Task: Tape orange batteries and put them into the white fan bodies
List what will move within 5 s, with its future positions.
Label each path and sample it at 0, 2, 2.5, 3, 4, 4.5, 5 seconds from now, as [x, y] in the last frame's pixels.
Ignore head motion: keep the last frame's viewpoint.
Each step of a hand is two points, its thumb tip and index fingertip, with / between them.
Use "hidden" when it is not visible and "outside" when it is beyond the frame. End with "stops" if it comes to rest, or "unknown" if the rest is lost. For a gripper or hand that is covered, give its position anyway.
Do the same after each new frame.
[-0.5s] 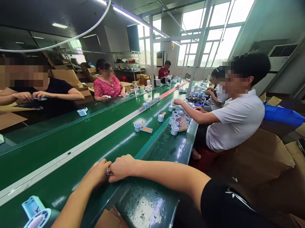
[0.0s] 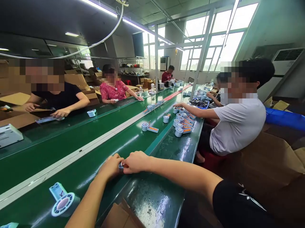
white fan body: [121, 166] [123, 148] [138, 140] stops
right hand: [122, 172]/[126, 168] [132, 143]/[125, 140] unknown

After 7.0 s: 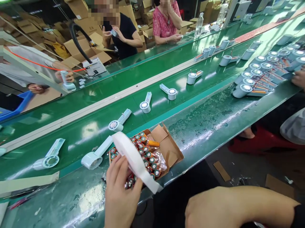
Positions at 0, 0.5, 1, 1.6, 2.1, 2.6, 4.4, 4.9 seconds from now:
white tape roll: [132, 158] hidden hidden [154, 159] [144, 156] [133, 152] [135, 163] [120, 173]
white fan body: [170, 92] [170, 92] [170, 92] [170, 92] [170, 92] [170, 92] [193, 88] [188, 87]
orange battery: [153, 144] [167, 142] [188, 138] [174, 143] [195, 125] [226, 101] [199, 90] hidden
right hand: outside [151, 141]/[149, 138] [182, 141]/[176, 126] [176, 149]/[168, 146] [184, 130]/[184, 118] [223, 104]/[227, 97] [197, 86]/[198, 88] [150, 140]/[149, 138]

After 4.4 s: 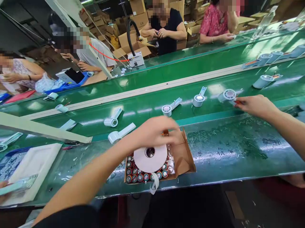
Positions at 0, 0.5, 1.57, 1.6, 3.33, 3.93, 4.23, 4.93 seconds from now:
white tape roll: [150, 154] [137, 156] [145, 156] [145, 156] [143, 152] [137, 148] [134, 146] [134, 146]
white fan body: [199, 98] [199, 98] [199, 98] [199, 98] [199, 98] [243, 71] [229, 118] [233, 132]
orange battery: hidden hidden hidden hidden [289, 123] [278, 117] [277, 121] [253, 129]
left hand: [177, 142]/[176, 134] [136, 174]/[135, 162] [141, 175]/[143, 165] [141, 175]/[142, 165] [160, 151]/[163, 139] [232, 89]/[232, 82] [206, 120]/[212, 122] [219, 133]/[221, 131]
right hand: [237, 96]/[238, 99] [167, 137]/[167, 135] [180, 140]/[177, 138] [181, 140]/[177, 138] [284, 122]/[287, 118] [267, 122]/[272, 118] [268, 125]/[272, 119] [243, 131]/[244, 123]

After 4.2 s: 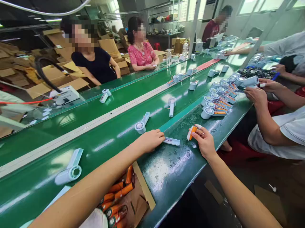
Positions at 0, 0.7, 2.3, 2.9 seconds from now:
white tape roll: [94, 221] [94, 221] outside outside
white fan body: [168, 140] [179, 142] [174, 112] [178, 106]
orange battery: [193, 132] [181, 148] [174, 124] [164, 143]
left hand: [156, 147]/[162, 146] [170, 154]/[171, 150] outside outside
right hand: [193, 134]/[195, 127] [182, 146]/[180, 138] [173, 118]/[176, 117] outside

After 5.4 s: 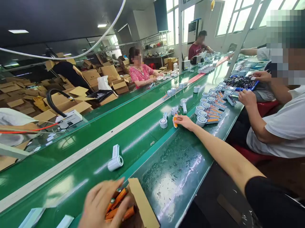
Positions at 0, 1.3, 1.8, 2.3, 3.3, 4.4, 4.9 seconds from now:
white fan body: [164, 121] [168, 163] [173, 163] [171, 147] [167, 119] stops
orange battery: [175, 121] [166, 154] [177, 166] [175, 149] [172, 122] stops
orange battery: hidden hidden hidden hidden hidden [160, 226] outside
left hand: [133, 185]/[135, 167] [161, 169]/[162, 168] [166, 163]/[168, 164] outside/[151, 204] outside outside outside
right hand: [175, 124]/[175, 120] [164, 159]/[164, 147] [173, 176]/[171, 173] unknown

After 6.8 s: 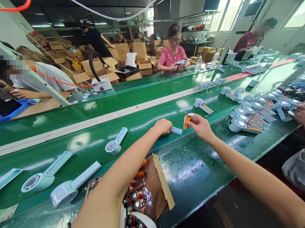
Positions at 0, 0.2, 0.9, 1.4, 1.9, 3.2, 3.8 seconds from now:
white fan body: [174, 130] [174, 130] [179, 127] [169, 130] [162, 138] [168, 141] [164, 140]
orange battery: [187, 122] [181, 124] [174, 132] [169, 138] hidden hidden hidden
left hand: [171, 132]/[169, 130] [172, 130]/[170, 128] [178, 128]/[176, 127] [142, 158]/[144, 144] [157, 151]/[157, 144] [158, 146]/[163, 145] [159, 135]/[160, 136]
right hand: [186, 123]/[186, 116] [180, 126]/[178, 121] [175, 135]/[179, 137] [165, 140]/[167, 141] [158, 151]/[160, 148] [165, 148]/[164, 144] [164, 147]/[164, 143]

